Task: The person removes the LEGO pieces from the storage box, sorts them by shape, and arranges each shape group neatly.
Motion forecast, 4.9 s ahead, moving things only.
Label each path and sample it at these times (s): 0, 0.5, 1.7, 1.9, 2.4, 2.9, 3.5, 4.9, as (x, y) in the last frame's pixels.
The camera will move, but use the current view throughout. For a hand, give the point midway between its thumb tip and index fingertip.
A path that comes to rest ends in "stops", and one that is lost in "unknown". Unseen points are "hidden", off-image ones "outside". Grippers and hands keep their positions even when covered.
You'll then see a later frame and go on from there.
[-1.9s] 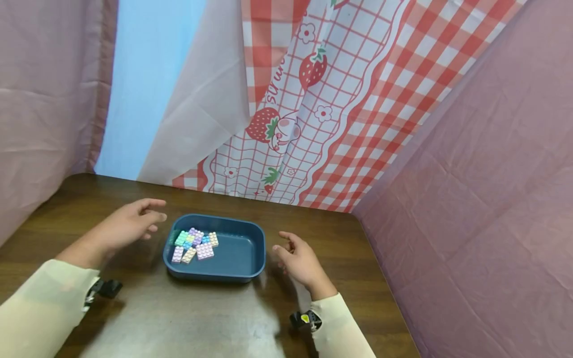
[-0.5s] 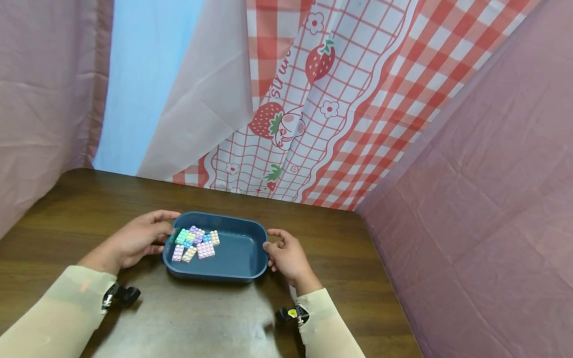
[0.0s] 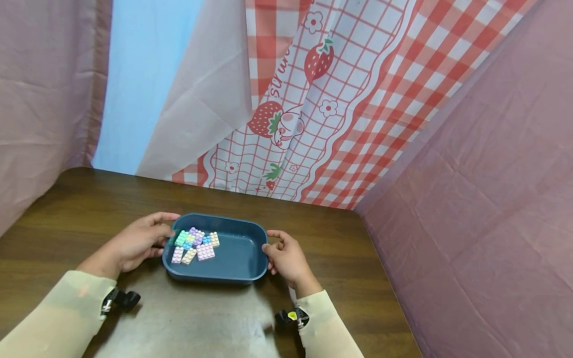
dark blue plastic storage box: (215, 249) (216, 254) (217, 263) stops
cream rectangular LEGO brick: (215, 240) (216, 244) (215, 252) stops
blue square LEGO brick: (207, 240) (207, 245) (207, 253) stops
pale pink rectangular LEGO brick: (205, 249) (206, 254) (205, 262) stops
left hand: (185, 222) (185, 227) (185, 239) stops
right hand: (270, 238) (271, 244) (271, 251) (272, 252) (271, 251) (274, 249) (258, 239) (222, 245)

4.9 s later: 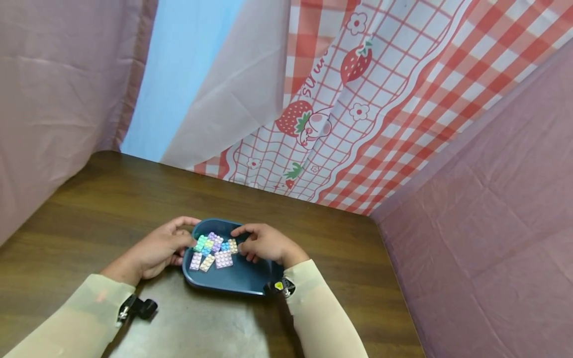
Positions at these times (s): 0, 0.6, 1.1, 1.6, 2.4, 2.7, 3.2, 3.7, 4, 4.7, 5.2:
cream rectangular LEGO brick: (233, 246) (233, 246) (234, 249) (234, 252) (236, 254) (238, 252) (241, 253) (239, 268) (233, 286) (216, 319) (211, 321)
right hand: (241, 241) (237, 246) (237, 251) (238, 252) (241, 255) (244, 253) (247, 254) (245, 271) (239, 289) (221, 319) (216, 323)

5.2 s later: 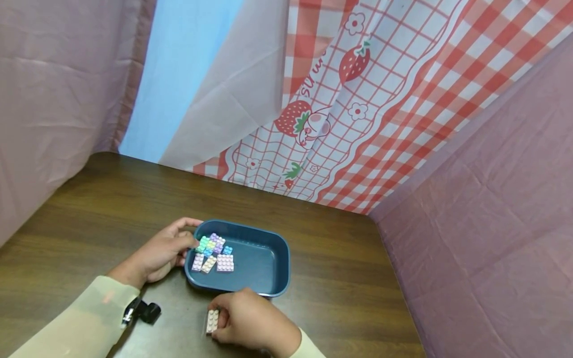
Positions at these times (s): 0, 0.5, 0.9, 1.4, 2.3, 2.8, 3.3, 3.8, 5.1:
right hand: (217, 323) (215, 321) (215, 320) (215, 318) (219, 316) (232, 267) (235, 251) stops

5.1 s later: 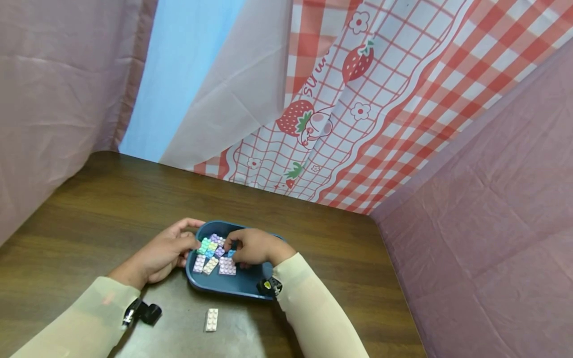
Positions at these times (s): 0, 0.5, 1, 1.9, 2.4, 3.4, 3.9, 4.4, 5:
blue square LEGO brick: (231, 254) (233, 255) (239, 254) (223, 294) (210, 331) (206, 354) stops
right hand: (235, 255) (237, 257) (243, 255) (228, 296) (214, 333) (210, 355) (209, 357) (210, 356) (209, 352)

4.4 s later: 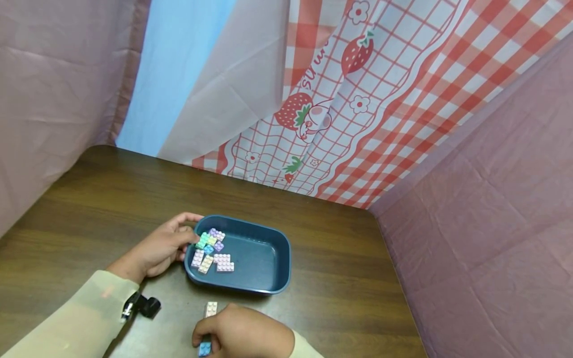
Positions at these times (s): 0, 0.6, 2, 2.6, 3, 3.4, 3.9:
right hand: (209, 349) (207, 345) (233, 262) (230, 262) stops

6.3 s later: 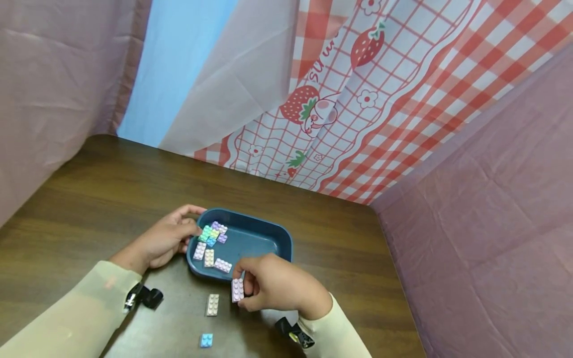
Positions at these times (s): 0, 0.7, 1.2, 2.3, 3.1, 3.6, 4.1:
pale pink rectangular LEGO brick: (237, 289) (230, 305) (231, 305) stops
right hand: (243, 290) (238, 306) (237, 308) (234, 309) (231, 308) stops

